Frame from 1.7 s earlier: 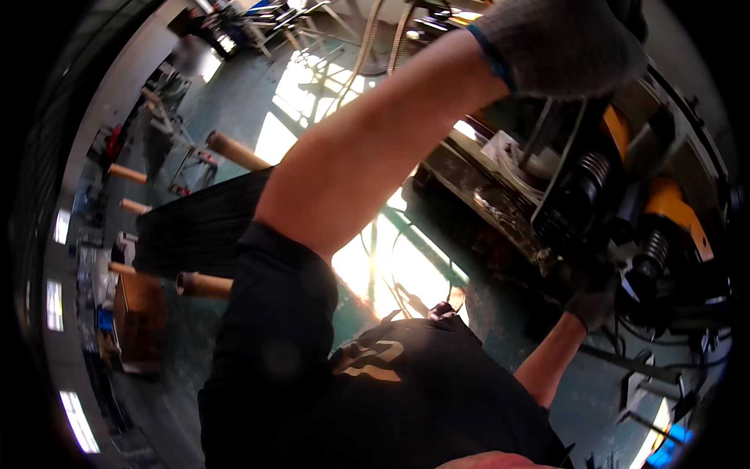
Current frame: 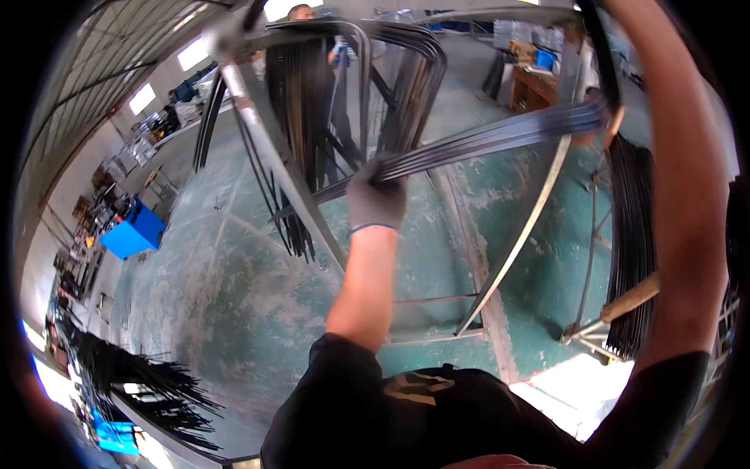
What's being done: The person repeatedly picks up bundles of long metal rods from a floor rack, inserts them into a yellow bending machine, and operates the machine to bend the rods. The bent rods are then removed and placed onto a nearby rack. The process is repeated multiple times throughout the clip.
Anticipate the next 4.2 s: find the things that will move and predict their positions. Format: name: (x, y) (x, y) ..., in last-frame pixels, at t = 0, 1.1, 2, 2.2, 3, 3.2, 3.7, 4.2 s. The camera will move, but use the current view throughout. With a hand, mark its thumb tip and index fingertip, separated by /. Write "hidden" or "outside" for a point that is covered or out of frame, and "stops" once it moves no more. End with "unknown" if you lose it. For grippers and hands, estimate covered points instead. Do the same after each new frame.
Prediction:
bundle of black metal rods: hidden hidden (653, 242) (657, 258) (644, 373) (649, 419) hidden hidden
left hand: (376, 163)/(380, 156) (605, 293)/(604, 293) (644, 313)/(641, 315) (651, 312)/(648, 317) (679, 323)/(679, 326) (683, 381)/(683, 382) unknown
right hand: outside (627, 313)/(639, 319) (645, 307)/(643, 318) (649, 330)/(647, 345) outside outside outside unknown

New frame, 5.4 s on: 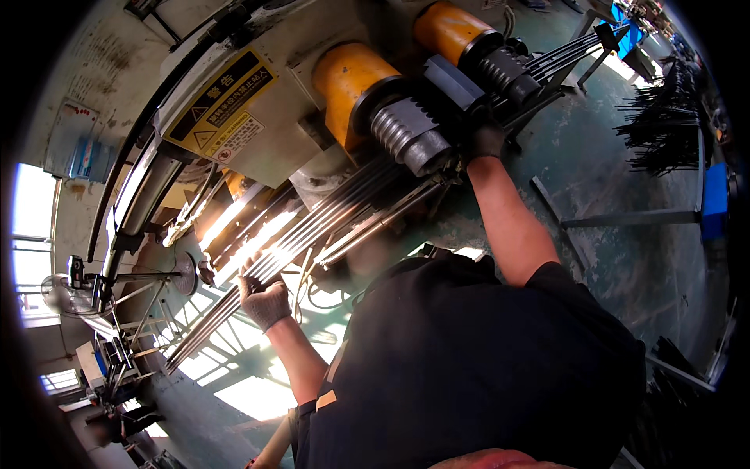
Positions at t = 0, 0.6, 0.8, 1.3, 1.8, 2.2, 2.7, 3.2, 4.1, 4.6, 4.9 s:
bundle of black metal rods: (387, 174) (375, 188) (372, 186) (367, 187) (327, 214) (316, 216) (312, 214) (300, 230) (391, 174) stops
left hand: (238, 273)/(241, 261) (243, 269)/(247, 254) (241, 270)/(245, 259) (299, 239)/(300, 233) (205, 332)/(207, 314) (182, 343)/(181, 339) (195, 341)/(188, 335) (192, 340)/(189, 338) (189, 366)/(193, 350) (318, 287)/(315, 284) (291, 291)/(297, 283)
right hand: (469, 107)/(465, 112) (484, 156)/(482, 136) (494, 176)/(491, 157) (480, 190)/(481, 174) (485, 200)/(480, 210) (473, 254)/(472, 269) (458, 243)/(457, 256) (458, 252)/(457, 265) (457, 250)/(459, 247) (456, 210)/(460, 211) (463, 227)/(469, 232)

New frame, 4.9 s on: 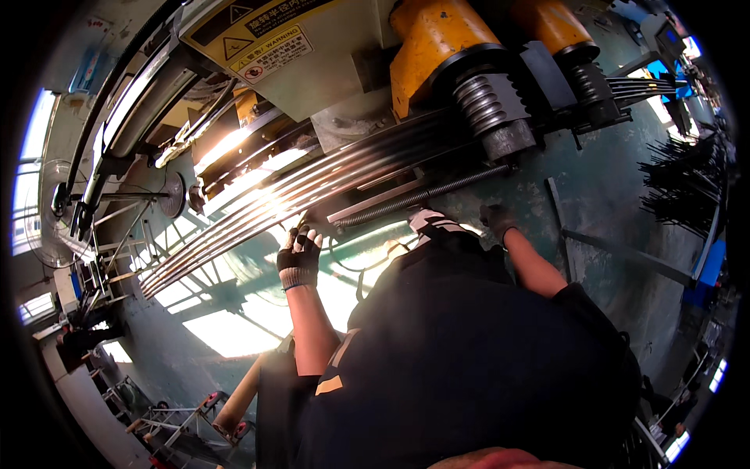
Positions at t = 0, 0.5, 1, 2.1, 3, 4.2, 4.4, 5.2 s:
bundle of black metal rods: (439, 135) (439, 135) (497, 108) (520, 119) (515, 131) (515, 120) (514, 120) (520, 117)
left hand: (289, 239)/(296, 231) (286, 249)/(291, 247) (209, 240)/(216, 214) unknown
right hand: (480, 210)/(483, 216) (522, 177)/(521, 169) (544, 118)/(538, 108) (551, 77)/(539, 81) (540, 78)/(534, 74) (516, 96)/(510, 92) stops

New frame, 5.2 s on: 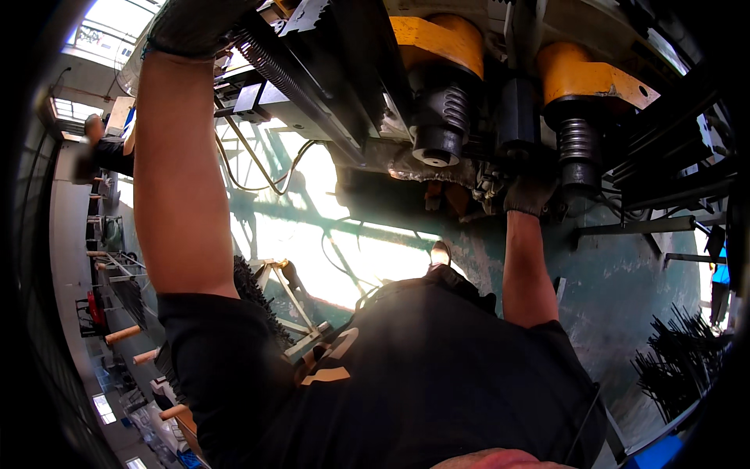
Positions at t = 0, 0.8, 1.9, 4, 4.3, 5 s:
bundle of black metal rods: (504, 158) (337, 288) outside hidden hidden hidden
left hand: outside (148, 354)/(143, 351) outside outside outside outside
right hand: (535, 153)/(525, 145) (457, 192)/(470, 177) (194, 444)/(185, 431) unknown

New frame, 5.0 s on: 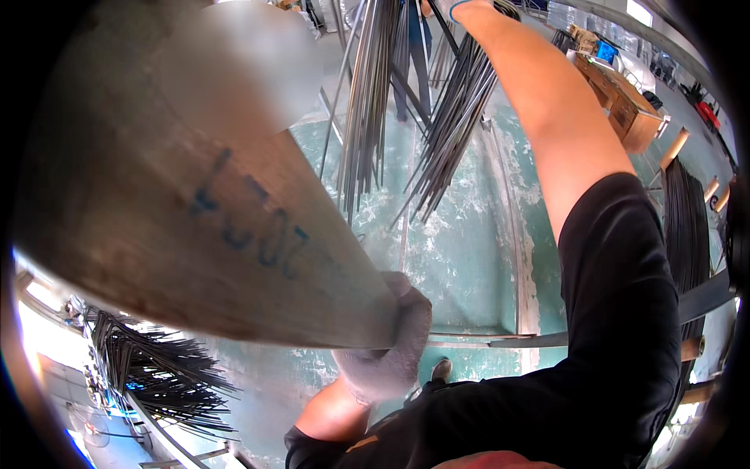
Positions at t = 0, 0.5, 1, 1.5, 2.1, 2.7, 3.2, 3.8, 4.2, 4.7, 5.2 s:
bundle of black metal rods: hidden hidden hidden hidden hidden hidden (694, 331) (656, 404) (632, 466) hidden hidden
large stack of U-shaped bent rods: (416, 94) (423, 51) (423, 51) (423, 51) (423, 51) (423, 51) (423, 51) hidden hidden hidden hidden
left hand: (410, 309)/(394, 280) (403, 303)/(381, 277) (454, 350)/(417, 344) (640, 378)/(643, 375) (660, 364)/(661, 363) (671, 385)/(672, 384) (670, 386)/(668, 388) (669, 391)/(669, 392) unknown
right hand: outside (453, 247)/(463, 222) (557, 395)/(559, 387) (636, 392)/(641, 388) (654, 375)/(654, 384) (657, 379)/(654, 382) (665, 394)/(656, 408) outside outside outside unknown

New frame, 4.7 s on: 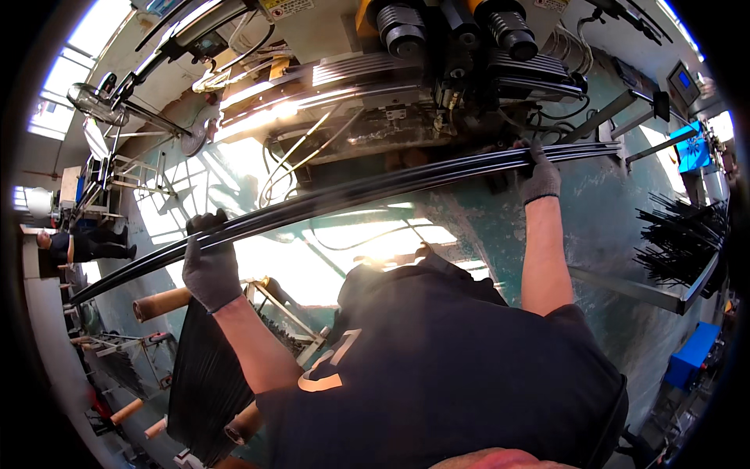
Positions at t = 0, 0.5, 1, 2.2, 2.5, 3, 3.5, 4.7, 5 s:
bundle of black metal rods: (363, 191) (368, 101) (369, 75) (367, 80) (376, 89) (337, 79) (320, 95) (396, 96) (396, 96)
left hand: (192, 241)/(196, 221) (190, 155)/(201, 150) (247, 96)/(259, 94) (236, 106)/(245, 97) (243, 104)/(251, 98) (235, 107)/(242, 98) (151, 165)/(160, 156) (160, 183)/(175, 173) (249, 164)/(266, 159)
right hand: (536, 141)/(529, 142) (494, 74)/(493, 72) (492, 58)/(488, 57) (498, 115)/(493, 114) (500, 156)/(495, 161) (479, 152)/(476, 161) (453, 211)/(447, 223) (433, 202)/(438, 204) (436, 177)/(438, 174)

